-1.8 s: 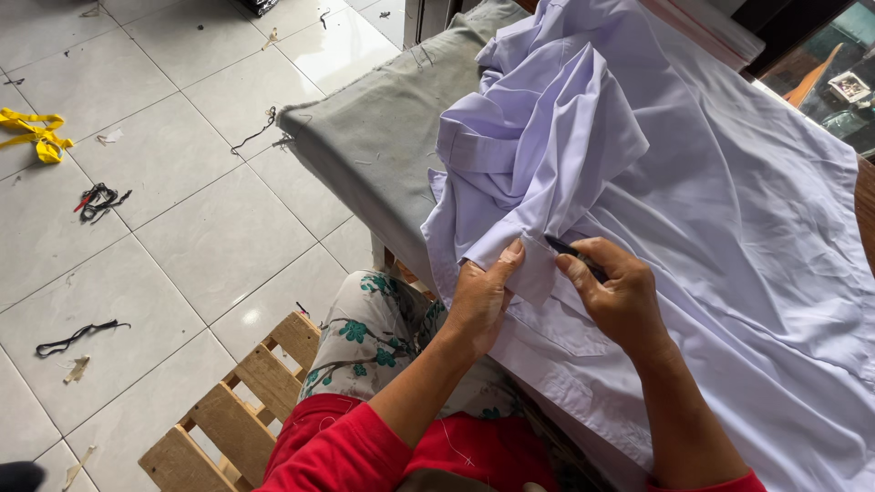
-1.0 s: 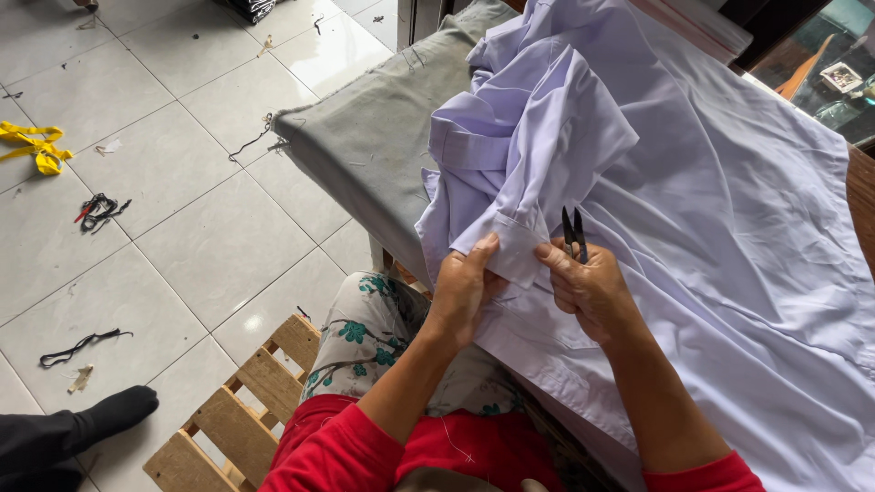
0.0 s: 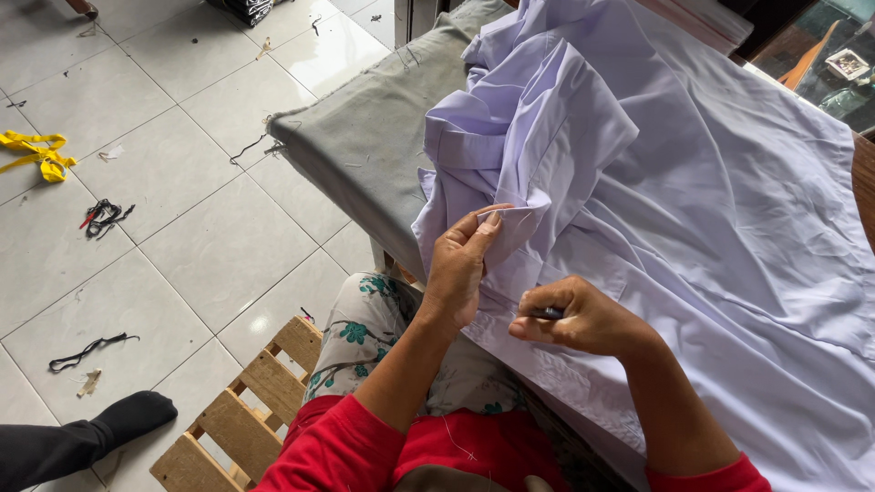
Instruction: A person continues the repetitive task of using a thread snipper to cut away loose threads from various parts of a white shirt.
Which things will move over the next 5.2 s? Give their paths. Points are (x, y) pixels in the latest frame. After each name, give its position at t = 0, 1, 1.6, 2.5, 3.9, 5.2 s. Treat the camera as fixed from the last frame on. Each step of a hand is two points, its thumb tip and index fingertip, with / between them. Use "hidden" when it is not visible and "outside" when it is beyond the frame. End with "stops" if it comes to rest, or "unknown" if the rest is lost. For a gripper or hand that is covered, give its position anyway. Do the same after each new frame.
black thread snipper: (547, 313) (567, 233) (584, 270) (568, 253) (582, 275) (554, 248)
left hand: (497, 219)/(508, 204) (513, 229)/(522, 213) (532, 244)/(540, 226) (506, 234)/(510, 221) (537, 264)/(550, 240) (516, 243)/(515, 225)
right hand: (517, 332)/(524, 336) (553, 237)/(562, 239) (535, 256)/(558, 224) (555, 259)/(564, 251) (541, 259)/(545, 247) (541, 254)/(550, 249)

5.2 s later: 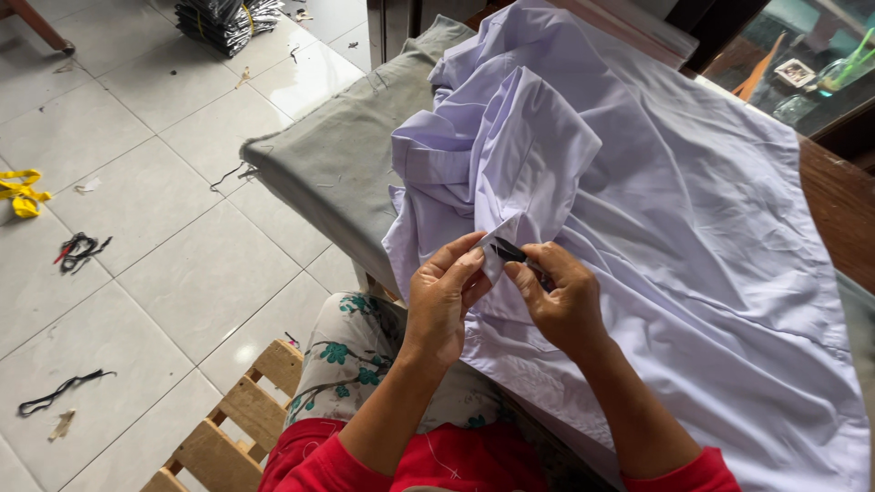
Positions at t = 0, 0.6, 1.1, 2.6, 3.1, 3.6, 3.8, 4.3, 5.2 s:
black thread snipper: (518, 256) (531, 263) (530, 256) (528, 253) (493, 274) (540, 263) (536, 242) (515, 245) (514, 239)
left hand: (481, 253)/(480, 235) (488, 255)/(489, 236) (492, 262)/(495, 243) (485, 262)/(501, 241) (427, 242)/(432, 227) (426, 241)/(432, 225) (449, 245)/(457, 231) (470, 233)/(461, 220) (474, 223)/(464, 221)
right hand: (506, 262)/(515, 257) (516, 262)/(520, 265) (503, 250)/(507, 244) (499, 260)/(505, 239) (477, 283)/(478, 279) (509, 279)/(506, 269) (495, 250)/(499, 224) (491, 237)/(493, 237) (502, 243)/(510, 237)

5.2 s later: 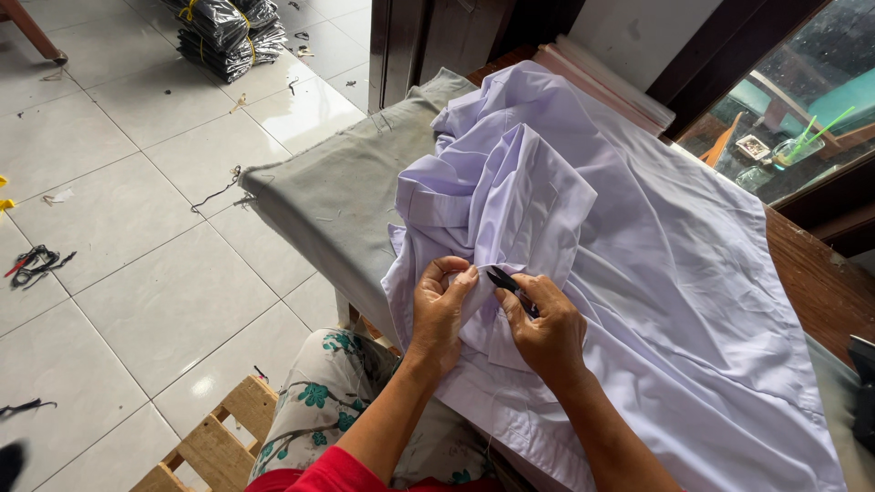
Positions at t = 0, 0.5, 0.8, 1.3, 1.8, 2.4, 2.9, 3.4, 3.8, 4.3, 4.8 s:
black thread snipper: (511, 286) (513, 287) (539, 298) (549, 299) (542, 299) (552, 291) (525, 289) (576, 277) (518, 312) (530, 375) (535, 315)
left hand: (471, 267)/(461, 264) (473, 269)/(464, 267) (469, 267)/(460, 265) (443, 264)/(459, 261) (519, 291)/(505, 282) (501, 292)/(504, 297) (504, 296)/(507, 300) (553, 418)/(507, 440) (487, 342)/(478, 333) (504, 318)/(505, 303) (501, 320)/(501, 302)
right hand: (499, 289)/(507, 283) (501, 285)/(505, 282) (499, 308)/(513, 303) (523, 312)/(525, 320) (518, 315)/(520, 319) (538, 299)/(543, 273) (526, 296)/(521, 277) (558, 281)/(557, 253) (507, 320)/(506, 317) (514, 390)/(504, 372) (523, 323)/(532, 318)

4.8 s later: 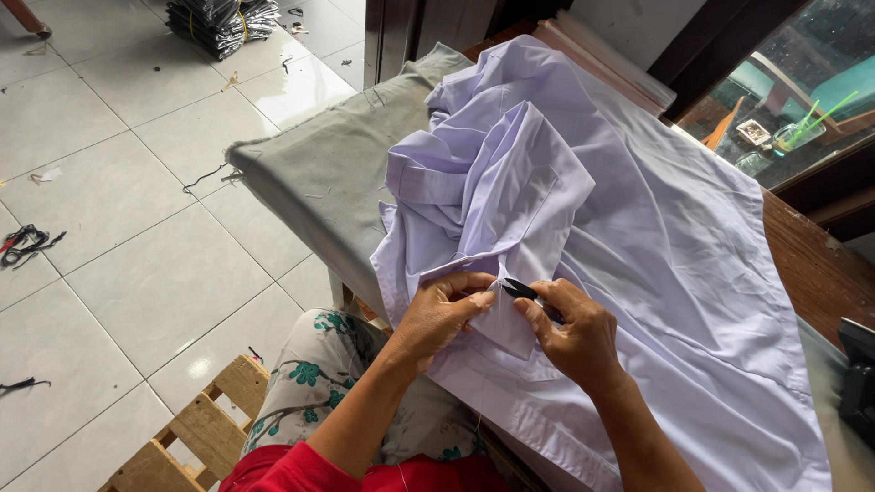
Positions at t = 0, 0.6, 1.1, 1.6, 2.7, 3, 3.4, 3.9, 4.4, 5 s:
black thread snipper: (529, 294) (530, 296) (528, 296) (518, 315) (531, 315) (523, 296) (521, 296) (520, 301) (527, 299) (535, 307)
left hand: (494, 298)/(495, 281) (499, 300)/(500, 283) (498, 303)/(502, 288) (490, 307)/(499, 289) (487, 302)/(491, 287) (486, 298)/(493, 285) (490, 305)/(496, 290) (491, 304)/(495, 288) (498, 317)/(508, 301) (492, 312)/(504, 296)
right hand: (517, 301)/(526, 297) (523, 301)/(530, 297) (522, 301)/(529, 297) (491, 338)/(508, 314) (508, 330)/(515, 312) (518, 305)/(525, 298) (516, 304)/(522, 297) (517, 308)/(522, 301) (506, 299)/(501, 292) (522, 311)/(527, 312)

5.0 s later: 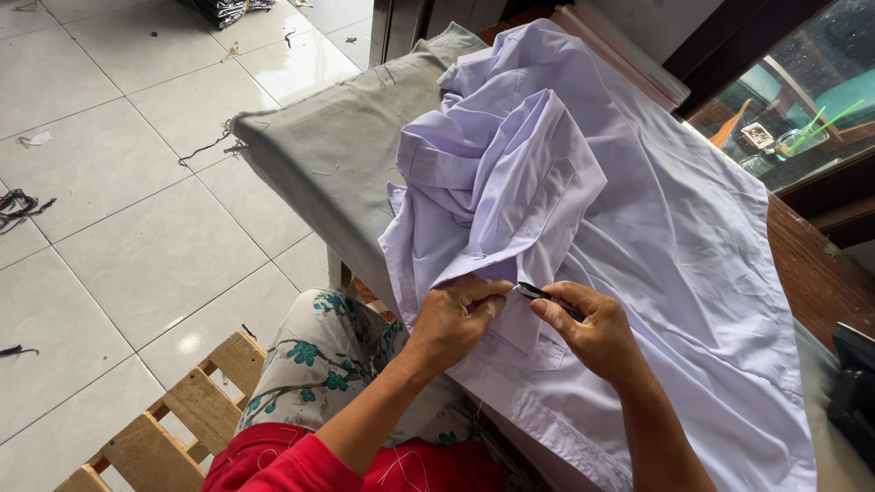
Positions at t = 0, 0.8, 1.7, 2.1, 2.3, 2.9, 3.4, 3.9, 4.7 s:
black thread snipper: (543, 297) (539, 282) (530, 312) (521, 306) (527, 313) (515, 306) (533, 295) (525, 352) (611, 301)
left hand: (499, 300)/(512, 284) (485, 349)/(485, 346) (447, 394)/(440, 426) (469, 323)/(466, 317) (465, 312)/(466, 308) (486, 320)/(483, 322) (467, 423)/(410, 462) (451, 311)/(490, 278) (522, 271)/(527, 262)
right hand: (530, 300)/(534, 301) (540, 286)/(533, 298) (512, 318)/(501, 319) (518, 309)/(504, 314) (511, 319)/(515, 311) (509, 314)/(517, 306) (519, 306)/(522, 300) (519, 358)/(504, 334) (585, 298)/(587, 283)

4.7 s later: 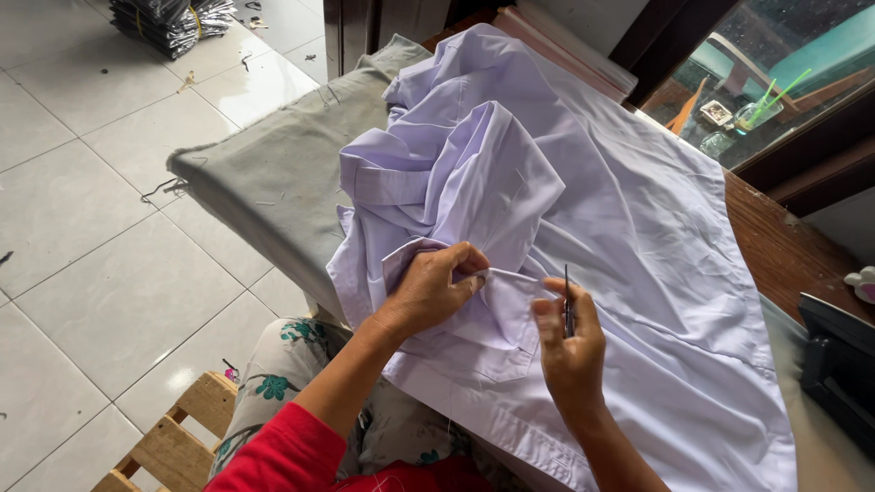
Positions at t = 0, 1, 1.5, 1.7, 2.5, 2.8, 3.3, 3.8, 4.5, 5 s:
black thread snipper: (567, 303) (502, 295) (497, 292) (503, 291) (511, 295) (504, 294) (508, 294) (525, 305) (499, 308) (511, 317)
left hand: (481, 281)/(485, 271) (477, 280)/(473, 297) (483, 283)/(486, 283) (484, 283)/(487, 283) (475, 279)/(485, 279) (479, 281)/(486, 281) (482, 284)/(488, 285) (439, 275)/(455, 259) (434, 273)/(424, 279) (430, 384)/(428, 383)
right hand: (541, 304)/(544, 286) (507, 311)/(503, 279) (503, 301)/(493, 282) (507, 299)/(496, 281) (513, 306)/(506, 286) (505, 306)/(498, 286) (506, 304)/(497, 286) (499, 302)/(505, 304) (472, 313)/(438, 299) (485, 320)/(491, 282)

